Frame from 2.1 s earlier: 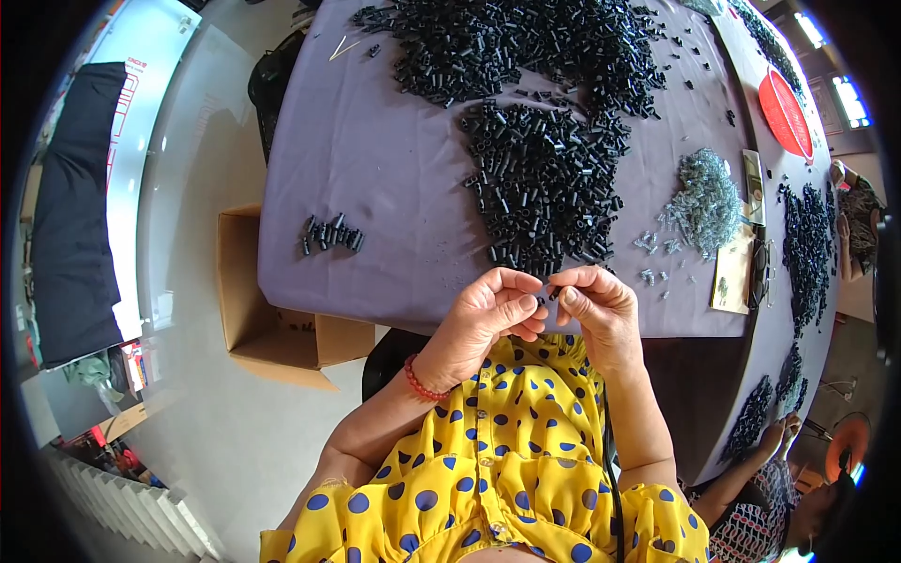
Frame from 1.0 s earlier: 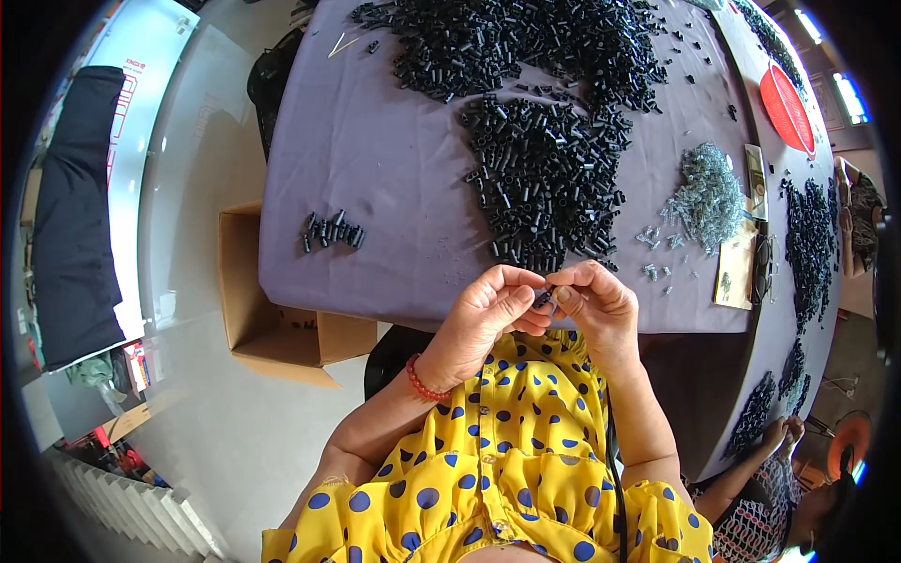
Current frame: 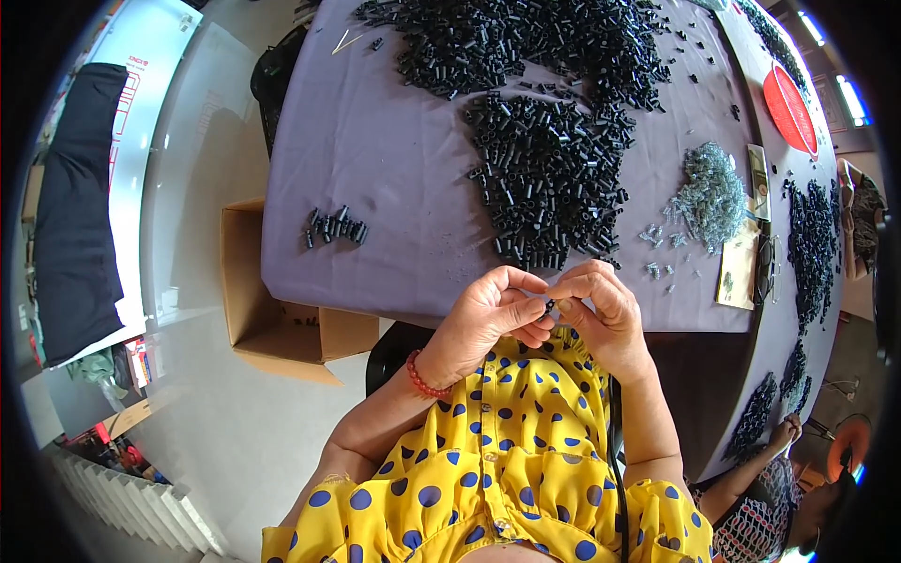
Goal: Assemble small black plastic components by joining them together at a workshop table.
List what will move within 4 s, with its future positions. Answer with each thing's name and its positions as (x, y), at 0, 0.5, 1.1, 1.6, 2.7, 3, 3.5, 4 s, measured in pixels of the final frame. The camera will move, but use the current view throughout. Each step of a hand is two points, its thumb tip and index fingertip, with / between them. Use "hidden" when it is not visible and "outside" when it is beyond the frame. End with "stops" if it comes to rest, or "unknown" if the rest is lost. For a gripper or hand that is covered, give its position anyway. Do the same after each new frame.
small black plastic clip half: (548, 308) (548, 304) (548, 292) (551, 293) (532, 283) hidden hidden hidden
small black plastic clip half: (550, 303) (551, 301) (551, 286) (552, 288) (531, 278) hidden hidden hidden
left hand: (537, 296)/(542, 288) (538, 293)/(538, 279) (536, 282)/(539, 272) (533, 281)/(541, 270) (527, 283)/(529, 261) (375, 228)/(351, 211) (379, 229)/(364, 211) (498, 253)/(497, 235)
right hand: (557, 302)/(557, 293) (555, 304)/(553, 293) (537, 311)/(549, 276) (532, 312)/(551, 280) (541, 299)/(538, 273) (561, 287)/(551, 267) (570, 289)/(560, 274) (567, 299)/(558, 282)

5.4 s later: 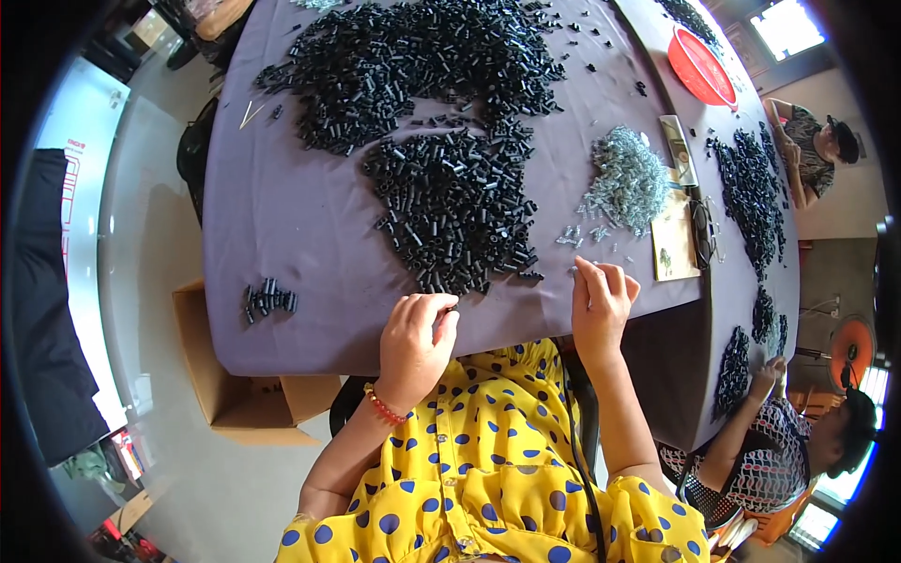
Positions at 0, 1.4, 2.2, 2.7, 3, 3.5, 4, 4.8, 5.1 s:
small black plastic clip half: hidden (473, 324) (475, 329) (475, 328) (453, 335) (450, 323) (452, 315) stops
small black plastic clip half: hidden hidden hidden hidden hidden hidden (478, 257) (471, 301) (476, 303)
tiny metal spring: hidden (524, 299) (479, 327) hidden hidden hidden hidden hidden hidden
left hand: (450, 312)/(450, 302) (464, 326)/(473, 312) (460, 321)/(469, 315) (461, 323)/(471, 316) (444, 333)/(457, 322) (440, 326)/(454, 315) (441, 318)/(452, 307) stops
right hand: (581, 275)/(580, 257) (526, 307)/(527, 297) (490, 328)/(479, 316) (488, 329)/(479, 320) (485, 292)/(478, 279) (465, 252)/(463, 242) (487, 244)/(491, 245) (476, 298)/(463, 298) (480, 297)/(468, 300)

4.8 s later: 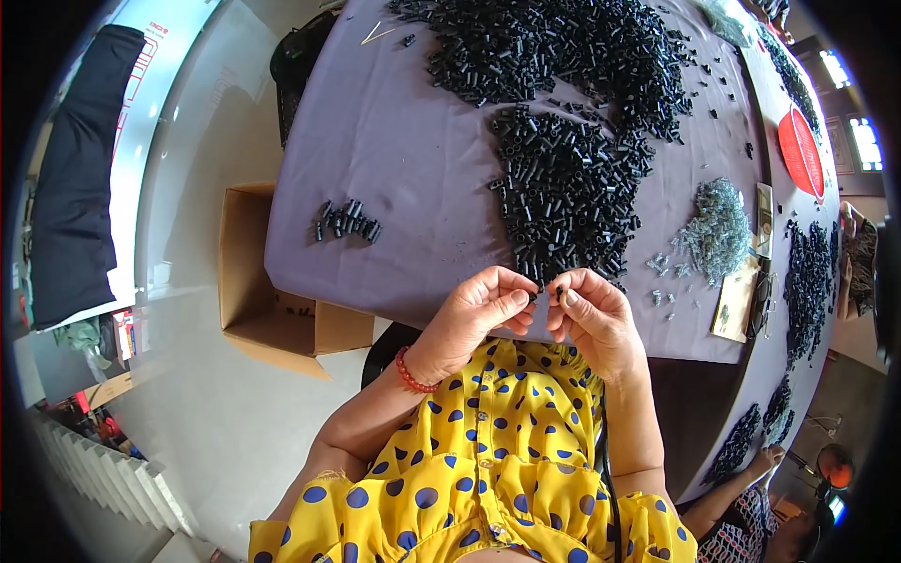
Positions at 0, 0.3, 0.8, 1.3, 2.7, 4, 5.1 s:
small black plastic clip half: (562, 291) (564, 295) (555, 299) (556, 297) (552, 300) (548, 307) (541, 297)
right hand: (569, 291)/(555, 286) (572, 290)/(557, 289) (562, 304)/(559, 287) (562, 300)/(565, 276) (555, 305)/(561, 279) (549, 316)/(550, 291) (531, 321)/(543, 289)

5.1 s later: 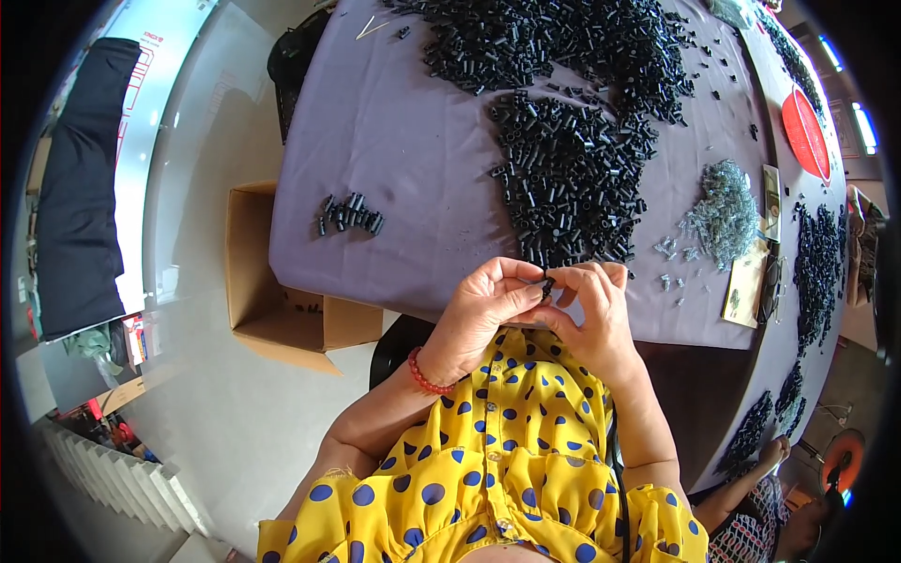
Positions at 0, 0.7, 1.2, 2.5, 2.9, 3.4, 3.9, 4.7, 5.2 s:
left hand: (532, 285)/(535, 271) (534, 285)/(544, 276) (533, 288)/(541, 271) (469, 254)/(456, 221) (356, 228)/(333, 207) (400, 235)/(383, 210) (494, 180)/(503, 157) (509, 221)/(518, 207) (507, 222)/(515, 206)
right hand: (538, 309)/(550, 275) (546, 305)/(554, 271) (541, 314)/(549, 276) (566, 291)/(563, 266) (571, 288)/(562, 275) (571, 292)/(564, 277) (577, 304)/(571, 288) (642, 290)/(646, 274) (660, 296)/(666, 280)

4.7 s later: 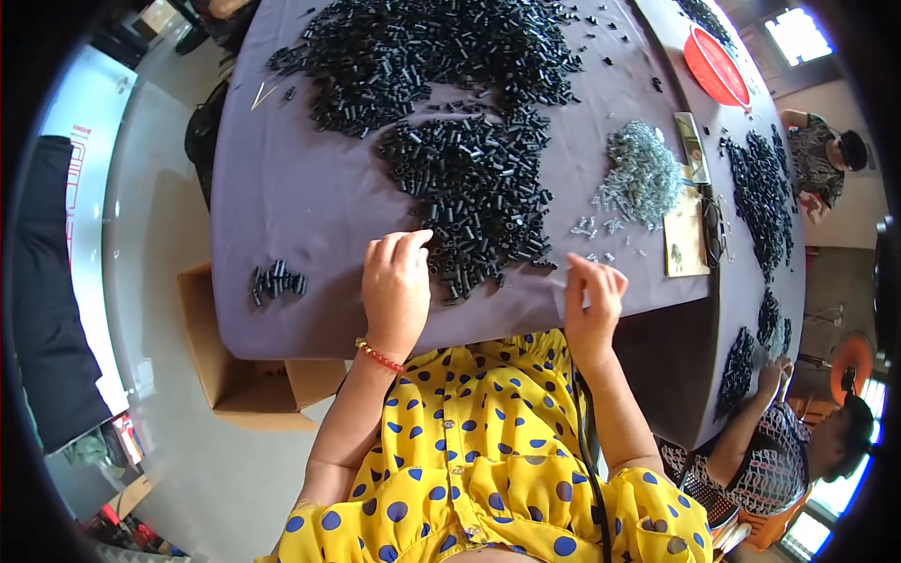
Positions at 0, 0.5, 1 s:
right hand: (571, 276)/(569, 260) (594, 275)/(595, 258) (590, 266)/(596, 255)

